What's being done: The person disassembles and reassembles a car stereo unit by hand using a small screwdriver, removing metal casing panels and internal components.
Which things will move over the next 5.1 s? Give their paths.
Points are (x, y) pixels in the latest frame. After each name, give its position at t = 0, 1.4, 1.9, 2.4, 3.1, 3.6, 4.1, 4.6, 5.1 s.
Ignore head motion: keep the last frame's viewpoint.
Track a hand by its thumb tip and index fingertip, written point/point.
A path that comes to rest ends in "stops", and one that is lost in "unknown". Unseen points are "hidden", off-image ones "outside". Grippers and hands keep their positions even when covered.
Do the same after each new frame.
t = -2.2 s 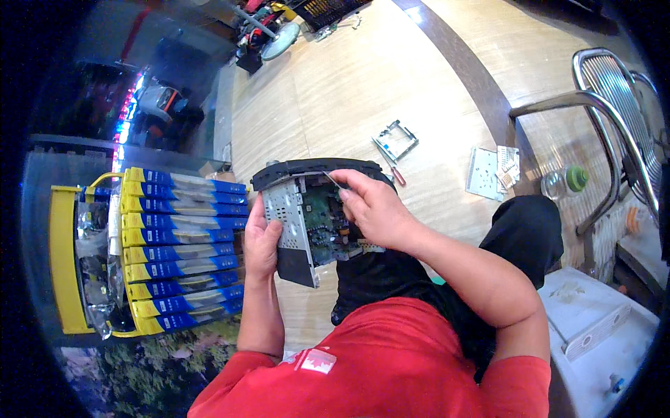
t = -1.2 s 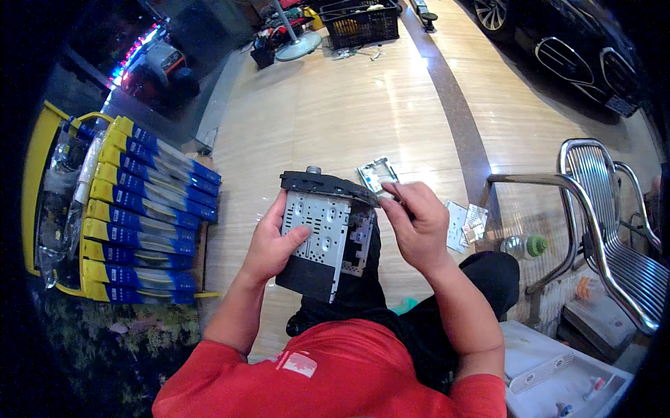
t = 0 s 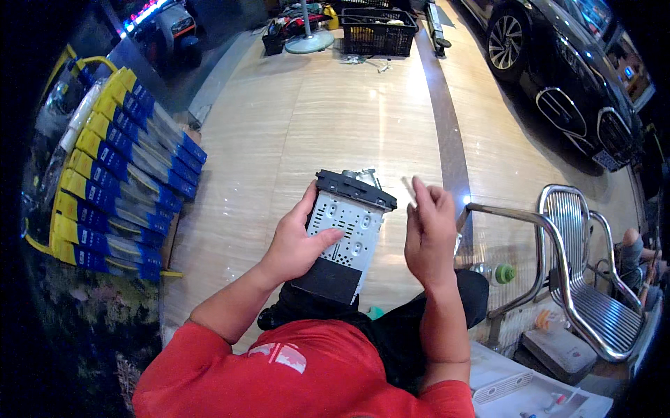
small green-handled screwdriver: (415, 199) (354, 211) (352, 209) (351, 209) (353, 210) stops
right hand: (410, 209)/(414, 181) (364, 233)/(359, 211) (361, 230)/(358, 212) (360, 235)/(356, 209) (359, 230)/(359, 210) (364, 237)/(362, 216) (366, 234)/(366, 215) (363, 240)/(363, 218) (362, 228)/(362, 211)

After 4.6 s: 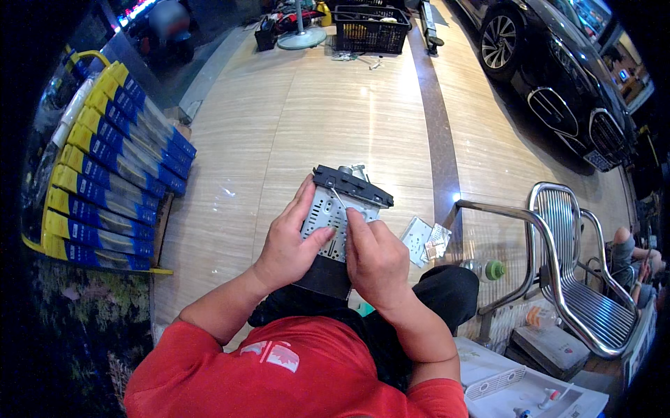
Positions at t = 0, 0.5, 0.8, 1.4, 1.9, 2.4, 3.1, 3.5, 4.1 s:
car stereo unit with black faceplate: (336, 229) (338, 229) (338, 229) (340, 230) (331, 234) (321, 231) (328, 222) (326, 220) (320, 222)
small green-handled screwdriver: (345, 208) (346, 204) (357, 218) (400, 195) (408, 211) (390, 203) (405, 186) (365, 221) (357, 225)
right hand: (352, 234)/(351, 211) (350, 222)/(351, 204) (356, 231)/(361, 216) (382, 203)/(393, 184) (385, 211)/(390, 196) (383, 198)/(379, 195) (396, 184)/(396, 187) (365, 227)/(372, 225) (354, 231)/(364, 231)

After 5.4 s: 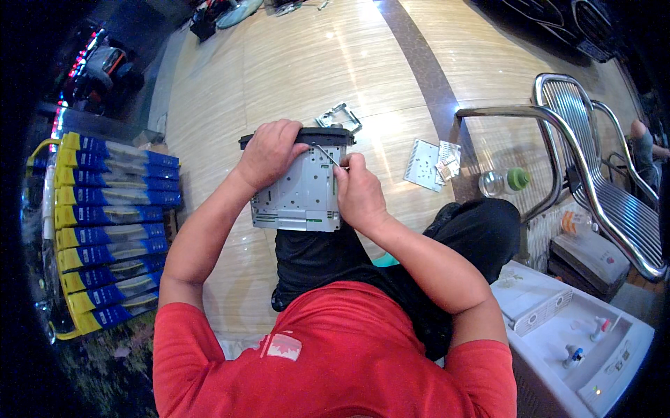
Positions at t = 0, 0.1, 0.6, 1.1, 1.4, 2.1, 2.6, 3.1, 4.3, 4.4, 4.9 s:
car stereo unit with black faceplate: (298, 179) (298, 179) (297, 176) (296, 176) (296, 176) (308, 181) (311, 179) (312, 176) stops
small green-handled screwdriver: (339, 166) (339, 167) (340, 156) (338, 179) (339, 177) (307, 161) (309, 159) (306, 158) (291, 150) (291, 151) (306, 148)
left hand: (305, 149)/(299, 129) (304, 148)/(298, 128) (300, 146)/(294, 125) (285, 125)/(281, 116) (263, 120)/(264, 114) (271, 152)/(266, 128) (274, 151)/(271, 127) (277, 145)/(275, 124) stops
right hand: (336, 169)/(347, 165) (337, 169)/(346, 164) (338, 163)/(346, 157) (325, 182)/(340, 158) (324, 185)/(343, 158) (323, 177)/(315, 159) (324, 172)/(315, 155) (317, 169)/(318, 167) (305, 173)/(295, 148) (305, 175)/(296, 148) (319, 175)/(309, 147)

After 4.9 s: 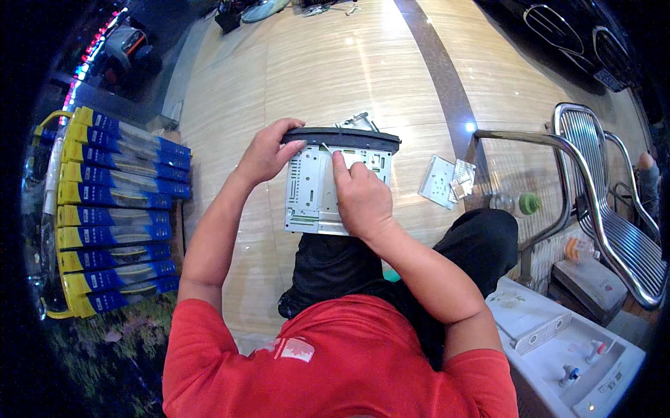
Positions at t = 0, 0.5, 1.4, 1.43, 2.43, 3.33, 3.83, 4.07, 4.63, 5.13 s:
car stereo unit with black faceplate: (338, 182) (339, 181) (342, 178) (342, 178) (343, 179) (381, 190) stops
small green-handled screwdriver: (334, 155) (336, 155) (333, 148) (333, 147) hidden (428, 177) (431, 183) (431, 178) (383, 181) (372, 164)
left hand: (300, 144)/(301, 125) (304, 143)/(305, 124) (311, 138)/(308, 127) (311, 137)/(308, 127) (292, 137)/(302, 127) (363, 135)/(371, 132) (359, 147)/(367, 136) (345, 141)/(364, 137) (354, 146)/(363, 140) (354, 144)/(365, 139)
right hand: (345, 184)/(338, 154) (347, 179)/(341, 153) (341, 168)/(336, 150) (341, 169)/(336, 151) (342, 171)/(336, 153) (421, 178)/(427, 164) (417, 184)/(433, 160) (401, 196)/(436, 157) (385, 183)/(380, 174) (374, 175)/(372, 166)

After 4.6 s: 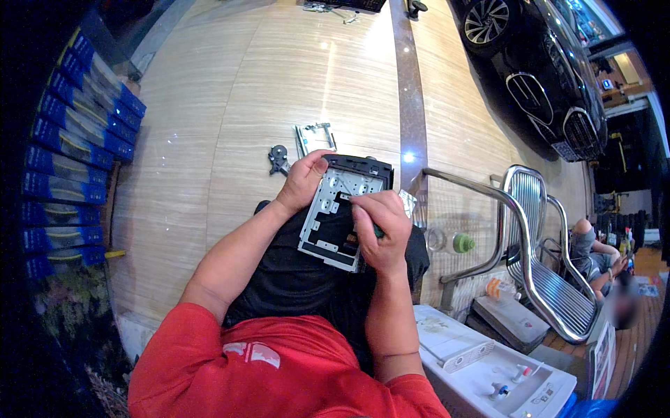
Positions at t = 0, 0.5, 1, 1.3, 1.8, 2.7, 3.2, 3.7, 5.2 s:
small green-handled screwdriver: (360, 206) (351, 186) (351, 185) (352, 186) (353, 186) (348, 185) (346, 188) (349, 186) (350, 179)
right hand: (361, 208)/(359, 199) (351, 197)/(351, 189) (357, 201)/(348, 191) (358, 211)/(348, 193) (356, 209)/(345, 195) (352, 204)/(343, 192) (351, 206)/(343, 195) (352, 206)/(345, 194) (352, 199)/(351, 185)

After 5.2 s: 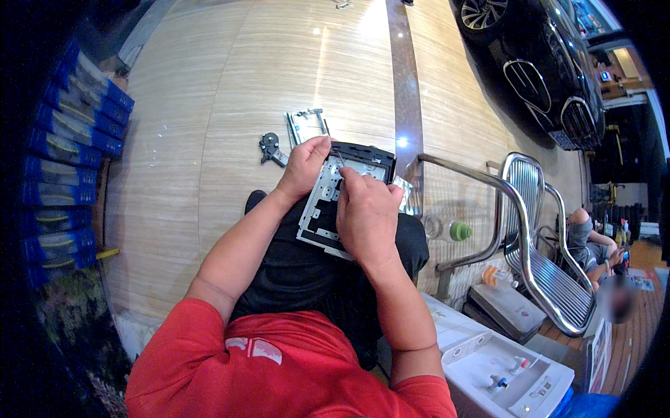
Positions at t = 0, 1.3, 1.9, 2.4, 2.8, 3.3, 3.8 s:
car stereo unit with black faceplate: (344, 201) (345, 199) (342, 198) (343, 199) (339, 197) (341, 193) (331, 191)
small green-handled screwdriver: (344, 167) (374, 183) (382, 179) (381, 186) (381, 199) (369, 195) (366, 169)
left hand: (329, 140)/(335, 145) (326, 138)/(335, 144) (326, 138)/(334, 143) (344, 144)/(339, 144) (338, 146)/(337, 144) (336, 142)/(340, 141) (329, 134)/(332, 132)
right hand: (346, 188)/(345, 173) (373, 200)/(374, 186) (382, 181)/(378, 171) (377, 186)/(378, 176) (357, 206)/(378, 191) (354, 206)/(371, 187) (350, 201)/(362, 182)

